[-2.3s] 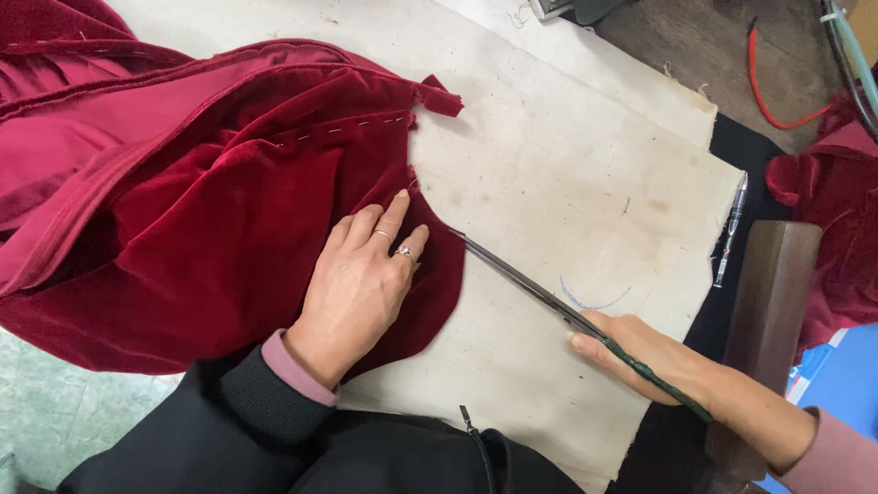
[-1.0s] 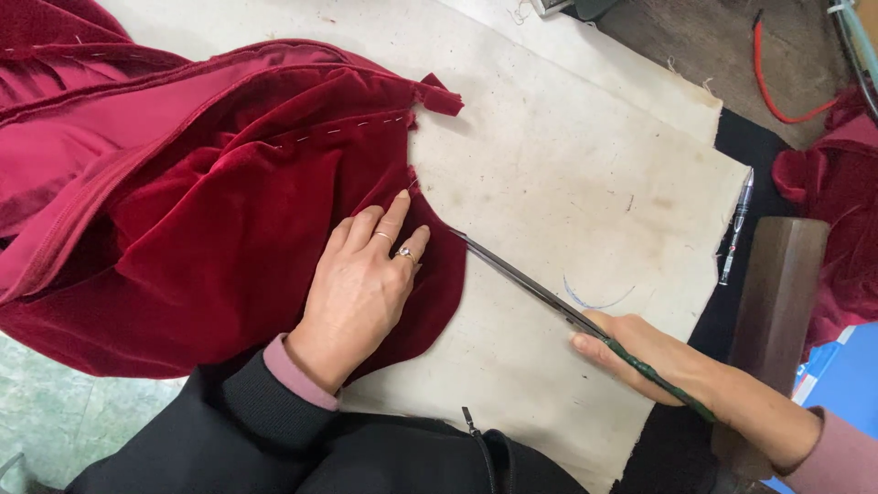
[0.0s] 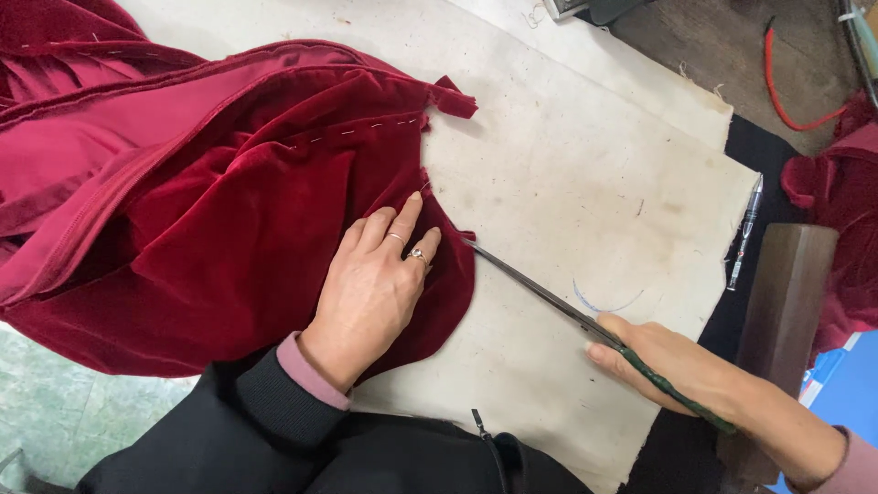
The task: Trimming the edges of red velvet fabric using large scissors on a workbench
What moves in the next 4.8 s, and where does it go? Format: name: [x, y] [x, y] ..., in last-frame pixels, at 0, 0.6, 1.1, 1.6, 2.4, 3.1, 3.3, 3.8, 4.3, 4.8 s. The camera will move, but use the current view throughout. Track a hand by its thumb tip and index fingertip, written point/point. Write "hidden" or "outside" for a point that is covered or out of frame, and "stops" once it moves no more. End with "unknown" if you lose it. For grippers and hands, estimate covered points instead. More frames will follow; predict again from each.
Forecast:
large scissors with green handles: [593, 327] [586, 322] [590, 324] [594, 324] [580, 314] [577, 321] [578, 320] [571, 325] [569, 330] [564, 332]
right hand: [589, 351]/[615, 359] [582, 346]/[607, 356] [587, 352]/[607, 347] [595, 351]/[615, 365] [573, 338]/[605, 348] [569, 345]/[594, 358] [570, 342]/[601, 359] [565, 346]/[597, 363] [560, 350]/[591, 368] [556, 352]/[584, 371]

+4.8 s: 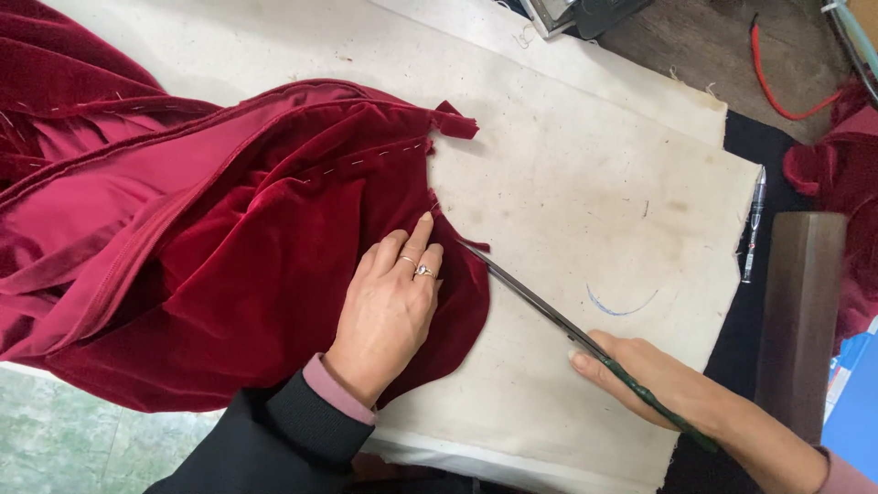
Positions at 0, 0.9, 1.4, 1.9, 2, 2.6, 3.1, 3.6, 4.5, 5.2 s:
large scissors with green handles: [582, 339] [569, 340] [566, 339] [566, 341] [566, 342] [565, 344] [563, 348] [554, 349] [549, 350] [536, 348]
left hand: [430, 278]/[433, 253] [433, 276]/[431, 248] [405, 268]/[428, 227] [402, 262]/[430, 230] [396, 261]/[429, 235] [398, 260]/[423, 224] stops
right hand: [576, 360]/[607, 377] [559, 357]/[595, 377] [557, 360]/[587, 380] [556, 359]/[586, 382] [555, 359]/[588, 381] [555, 363]/[586, 386] [550, 367]/[577, 389] [541, 367]/[565, 387] [537, 364]/[563, 392] [520, 361]/[543, 384]

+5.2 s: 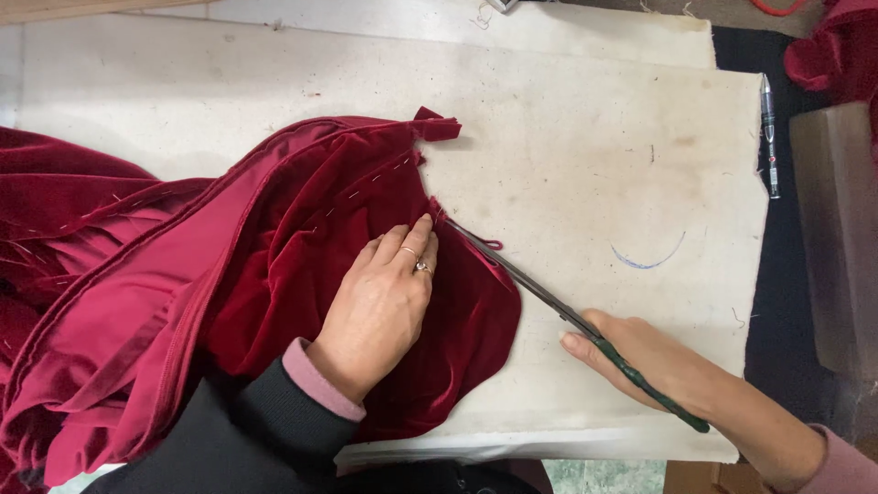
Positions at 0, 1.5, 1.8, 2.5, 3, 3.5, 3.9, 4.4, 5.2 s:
large scissors with green handles: [578, 322] [556, 317] [553, 322] [546, 318] stops
red velvet garment: [261, 288] [255, 285] [256, 286] [255, 279] [262, 268] [266, 266] [266, 263] stops
left hand: [420, 282]/[433, 233] [419, 282]/[430, 231] [420, 281]/[432, 231] [417, 280]/[434, 230] [355, 209]/[391, 183] [378, 211]/[403, 184] [387, 249]/[429, 219] [385, 246]/[433, 220] [383, 240]/[433, 216]
right hand: [566, 340]/[595, 356] [549, 343]/[577, 356] [543, 342]/[571, 360] [537, 337]/[574, 360] [537, 339]/[575, 363] [537, 341]/[568, 361] stops

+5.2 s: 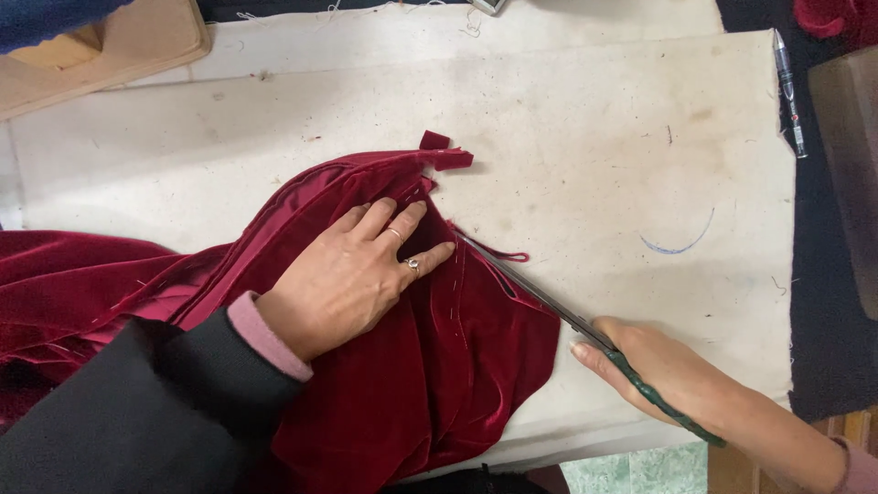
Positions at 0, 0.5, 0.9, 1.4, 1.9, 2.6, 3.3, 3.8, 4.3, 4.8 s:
large scissors with green handles: [587, 331] [582, 331] [583, 334] [577, 335] [569, 345] [647, 255] [648, 210] stops
red velvet garment: [300, 317] [301, 317] [297, 317] [294, 317] [294, 316] [287, 325] [294, 337] [297, 339] [294, 343] [292, 327]
thin red velvet strip: [494, 251] [494, 251] [494, 251] [494, 251] [494, 251] [494, 251] [494, 251] [494, 251] [557, 186] [564, 182]
left hand: [411, 276]/[456, 243] [409, 276]/[455, 242] [406, 275]/[453, 243] [407, 276]/[453, 245] [407, 276]/[454, 245] [404, 281]/[455, 246] [390, 280]/[432, 252] [376, 215]/[381, 205] [380, 205]/[383, 190] [365, 179]/[359, 155]
right hand: [576, 350]/[611, 365] [572, 345]/[610, 369] [574, 344]/[610, 372] [565, 351]/[600, 371] [552, 351]/[587, 384] [624, 291]/[664, 273] [471, 261]/[430, 228] [476, 248]/[453, 229] [587, 187]/[581, 178] [607, 182]/[587, 177]

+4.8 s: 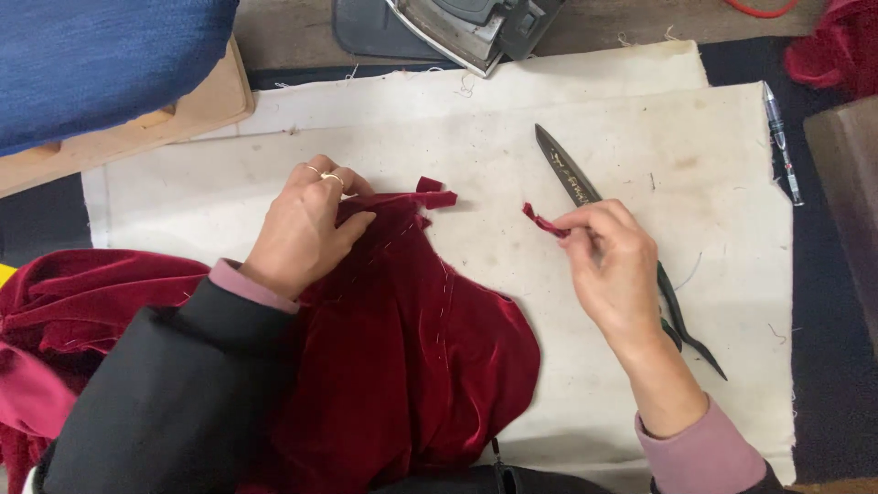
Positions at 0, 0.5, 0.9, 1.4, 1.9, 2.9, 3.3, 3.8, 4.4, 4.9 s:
large scissors with green handles: [621, 252] [621, 252] [621, 252] [621, 252] [621, 252] [626, 259] [634, 260] [617, 349] [533, 379] [523, 378]
red velvet garment: [296, 340] [297, 343] [295, 346] [294, 346] [295, 344] [279, 370] [252, 428] [233, 420] [218, 421] [215, 426]
left hand: [367, 219]/[362, 199] [381, 223]/[375, 208] [385, 223]/[379, 210] [380, 220]/[375, 212] [375, 215]/[369, 210] [389, 277]/[380, 270] [417, 379]/[415, 364] [392, 353]/[389, 345] [403, 354]/[402, 344] [407, 356]/[405, 350]
right hand: [575, 229]/[555, 224] [573, 233]/[566, 220] [581, 244]/[573, 237] [430, 312]/[414, 285] [401, 327]/[395, 283] [635, 316]/[638, 241] [643, 326]/[656, 259] [612, 381]/[620, 372] [549, 442]/[536, 391] [527, 434]/[540, 399]

